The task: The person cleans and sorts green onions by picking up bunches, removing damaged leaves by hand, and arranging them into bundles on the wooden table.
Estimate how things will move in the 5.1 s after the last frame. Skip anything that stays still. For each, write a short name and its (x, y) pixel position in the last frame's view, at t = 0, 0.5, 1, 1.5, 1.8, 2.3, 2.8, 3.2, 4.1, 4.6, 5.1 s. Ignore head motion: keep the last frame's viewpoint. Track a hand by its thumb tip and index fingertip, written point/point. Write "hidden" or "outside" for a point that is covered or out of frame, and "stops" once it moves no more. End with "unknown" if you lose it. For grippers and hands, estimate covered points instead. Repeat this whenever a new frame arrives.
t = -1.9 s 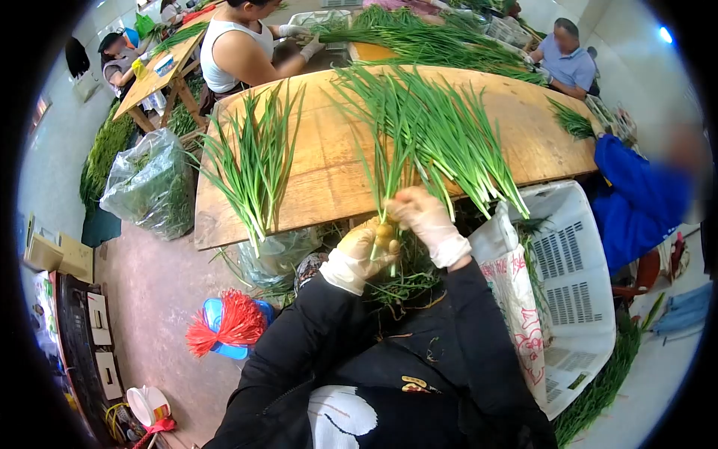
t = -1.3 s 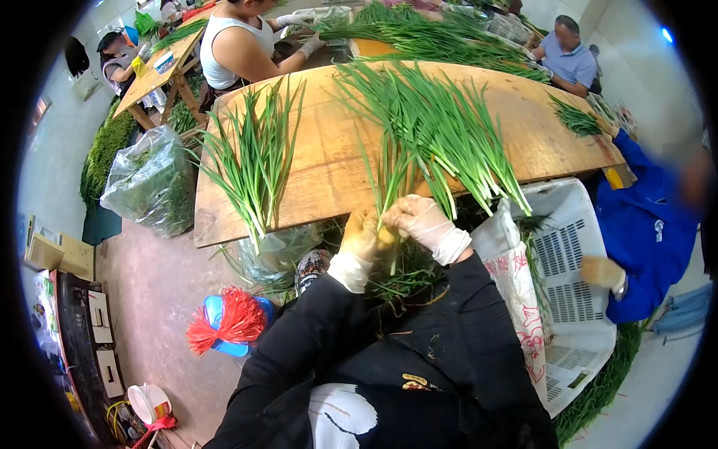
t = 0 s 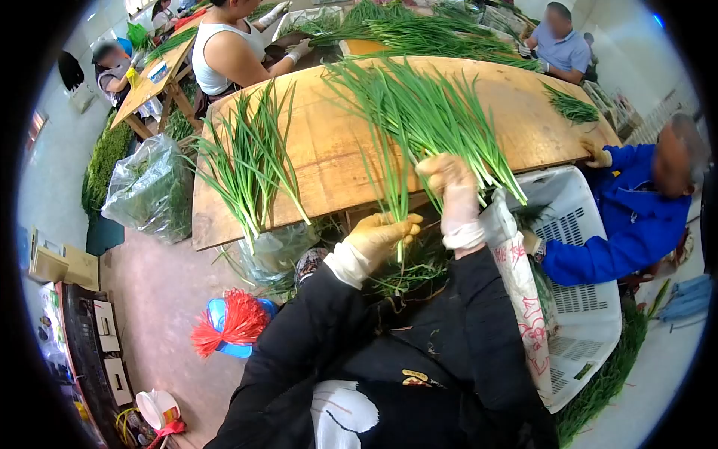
small bunch of green onions: (395, 191) (399, 198) (427, 170) (371, 199) (373, 197) (348, 189) hidden hidden hidden hidden hidden
green onion stalk: hidden hidden hidden hidden hidden hidden (392, 201) (390, 196) (278, 170) hidden hidden
few green onion stalks: hidden hidden hidden hidden hidden hidden hidden hidden hidden (385, 135) (357, 152)
left hand: (407, 223)/(416, 220) (387, 231)/(395, 238) (365, 310)/(367, 283) (379, 211)/(388, 207) (371, 208)/(379, 207) (342, 181)/(349, 183) (371, 218)/(375, 209) (384, 238)/(391, 224) (302, 198)/(274, 158) (326, 200)/(318, 174) (381, 242)/(392, 237)
right hand: (453, 155)/(438, 166) (395, 215)/(390, 223) (424, 171)/(418, 179) (416, 214)/(406, 226) (395, 253)/(392, 252) (421, 305)/(424, 302) (394, 231)/(394, 236) (398, 227)/(401, 225) (439, 244)/(455, 251) (431, 196)/(415, 213) (405, 266)/(394, 290)

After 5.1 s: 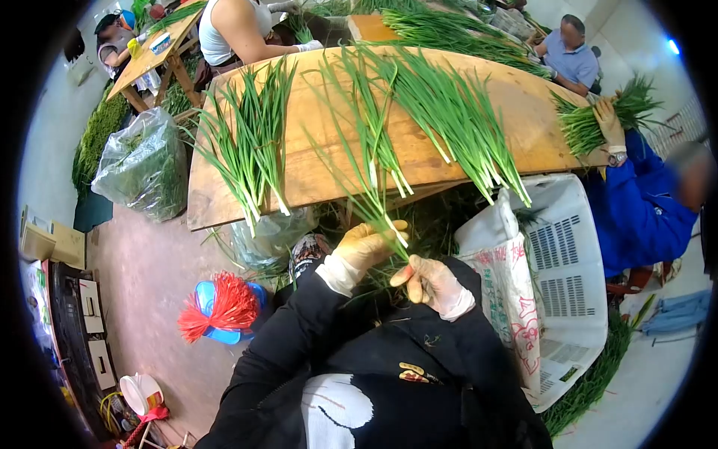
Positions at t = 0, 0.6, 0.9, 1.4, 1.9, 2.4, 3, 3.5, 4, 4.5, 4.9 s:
small bunch of green onions: (370, 202) (368, 188) (368, 188) (368, 188) (370, 184) (364, 186) (358, 186) (339, 181) (312, 180) (325, 182) (346, 183)
few green onion stalks: (379, 140) (379, 140) (379, 140) (379, 140) (379, 140) (379, 140) (379, 140) (379, 140) (405, 143) (393, 155) (393, 155)
left hand: (392, 233)/(401, 228) (379, 279)/(391, 259) (337, 224)/(358, 222) (330, 218)/(341, 217) (352, 201)/(359, 201) (379, 214)/(381, 213) (363, 198)/(373, 202) (352, 187)/(361, 184) (322, 177)/(339, 175) (341, 185)/(355, 186) (367, 187)/(375, 182)
right hand: (415, 259)/(401, 283) (384, 309)/(401, 306) (378, 180)/(397, 188) (444, 249)/(438, 258) (372, 198)/(398, 207) (390, 170)/(389, 174) (374, 202)/(378, 214) (429, 291)/(439, 295) (419, 190)/(422, 203) (447, 191)/(426, 207) (390, 242)/(389, 244)

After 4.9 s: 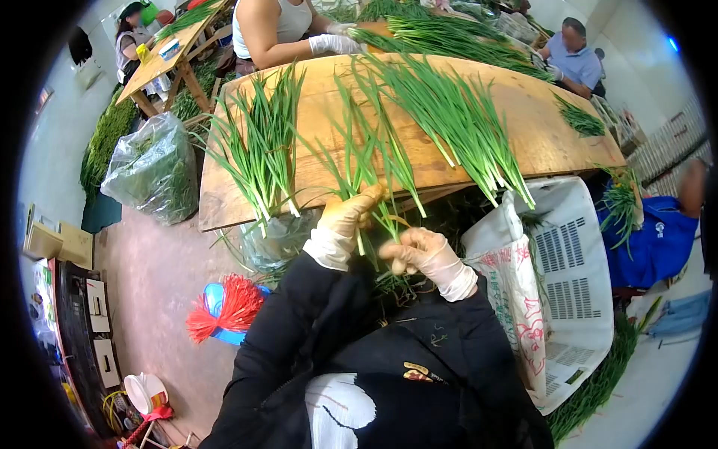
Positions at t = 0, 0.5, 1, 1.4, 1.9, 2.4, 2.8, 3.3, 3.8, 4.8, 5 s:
small bunch of green onions: (353, 185) (361, 197) (346, 189) (371, 198) (368, 195) (277, 132) hidden hidden hidden hidden hidden
few green onion stalks: (399, 159) (399, 159) (399, 159) (399, 159) (399, 159) (399, 159) (406, 155) (370, 182) (390, 189) (423, 211) (398, 188)
left hand: (374, 189)/(382, 185) (373, 204)/(385, 208) (351, 186)/(363, 190) (381, 207)/(391, 212) (378, 198)/(394, 200) (296, 129)/(292, 128) (295, 154)/(254, 120) (380, 191)/(390, 187) (393, 205)/(407, 201) (418, 230)/(422, 226) (399, 193)/(401, 187)
right hand: (396, 242)/(395, 244) (446, 191)/(438, 199) (418, 305)/(422, 304) (402, 210)/(408, 202) (399, 263)/(396, 268) (432, 235)/(444, 245) (406, 194)/(402, 209) (406, 248)/(406, 246) (414, 246)/(401, 267) (406, 258)/(413, 268) (416, 259)/(428, 274)

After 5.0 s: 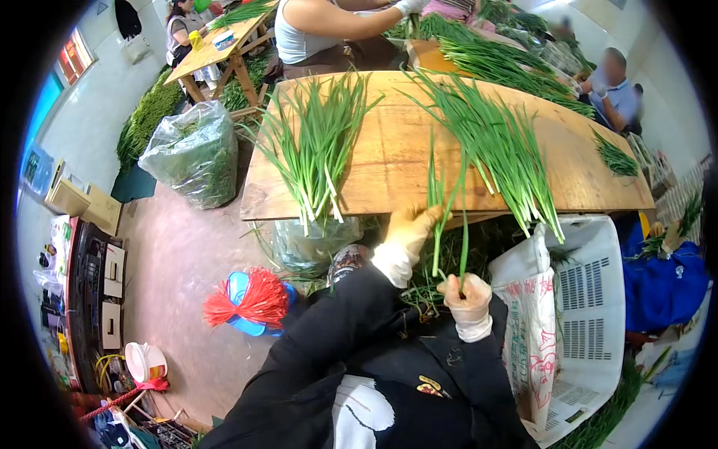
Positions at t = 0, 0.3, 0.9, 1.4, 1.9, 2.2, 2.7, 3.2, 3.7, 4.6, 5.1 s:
pile of cleaned green onions: (317, 147) (317, 147) (317, 147) (317, 147) (317, 147) (317, 147) (317, 147) (321, 147) (334, 143) stops
few green onion stalks: (440, 208) (381, 172) (379, 174) hidden hidden hidden hidden hidden hidden hidden hidden
green onion stalk: hidden hidden hidden hidden hidden hidden (342, 189) (392, 138) (419, 156) (448, 235) (488, 297)
left hand: (441, 212)/(443, 206) (380, 180)/(364, 160) (376, 214)/(372, 182) (375, 223)/(373, 189) (366, 210)/(344, 168) (362, 196)/(345, 161) (340, 177)/(336, 162) (296, 162)/(263, 145) (338, 163)/(322, 136) (373, 162)/(386, 163) (373, 301)/(388, 280)
right hand: (448, 277)/(457, 293) (436, 309)/(448, 325) (387, 171)/(399, 153) (331, 156)/(330, 146) (457, 177)/(450, 175) (421, 220)/(414, 220) (353, 201)/(360, 209) (392, 172)/(380, 169) (405, 177)/(397, 168) (451, 256)/(452, 253) (506, 316)/(505, 315)

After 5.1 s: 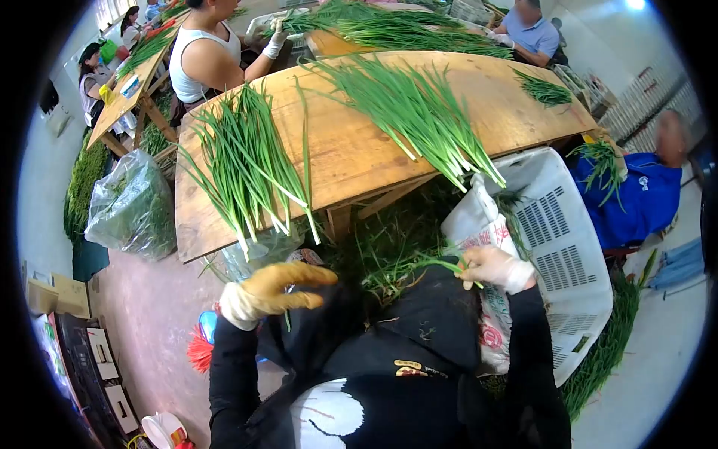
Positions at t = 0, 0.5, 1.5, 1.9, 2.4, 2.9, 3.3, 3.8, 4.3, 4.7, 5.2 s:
pile of cleaned green onions: (247, 163) (247, 163) (229, 163) (239, 154) (233, 147) (245, 152) stops
large pile of green onions: (417, 116) (417, 116) (417, 116) (417, 116) (417, 116) (421, 114) (419, 108) (432, 106) stops
green onion stalk: (440, 264) (446, 83) (285, 155) hidden hidden hidden hidden hidden hidden hidden hidden
handful of green onions: hidden hidden hidden hidden hidden hidden hidden (396, 158) (385, 159) (378, 151) (348, 140)
left hand: (316, 306)/(326, 280) (201, 200)/(190, 192) (225, 189)/(193, 175) (245, 186)/(217, 163) (265, 188)/(225, 153) (357, 217)/(349, 186) (362, 165)/(352, 143) (371, 179)/(402, 192) (409, 200)/(423, 197) (397, 178)/(410, 179) (327, 168)/(328, 163)
right hand: (464, 278)/(463, 277) (447, 129)/(440, 103) (292, 174)/(292, 134) (256, 178)/(257, 152) (397, 166)/(411, 127) (396, 144)/(410, 112) (385, 134)/(393, 111) (407, 119)/(402, 118) (381, 134)/(390, 137) (406, 190)/(412, 196) (454, 151)/(459, 134)

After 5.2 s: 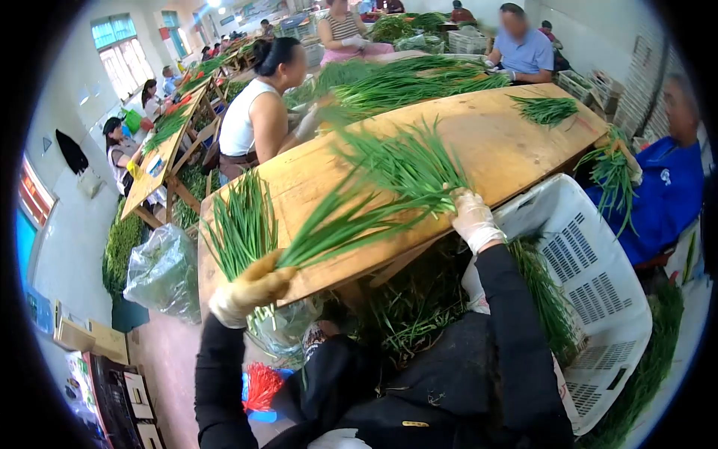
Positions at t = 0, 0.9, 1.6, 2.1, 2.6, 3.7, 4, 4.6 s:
large pile of green onions: (413, 168) (429, 161) (422, 169) stops
handful of green onions: (320, 233) (327, 287) (358, 234) (356, 244) (361, 252) (363, 253) (370, 256) (360, 263)
green onion stalk: hidden hidden hidden (375, 214) (398, 229) stops
left hand: (291, 270)/(299, 260) (234, 278)/(255, 259) (376, 282)/(388, 277) (376, 276)/(389, 269) (375, 281)/(389, 295) (378, 283)/(391, 275) (383, 284)/(390, 282) (380, 287)/(384, 283)
right hand: (447, 213)/(450, 193) (455, 199)/(462, 183) (423, 248)/(427, 245) (421, 242)/(432, 244) (402, 286)/(402, 293) (393, 307)/(401, 310) (399, 298)/(408, 297) (391, 315)/(402, 315)

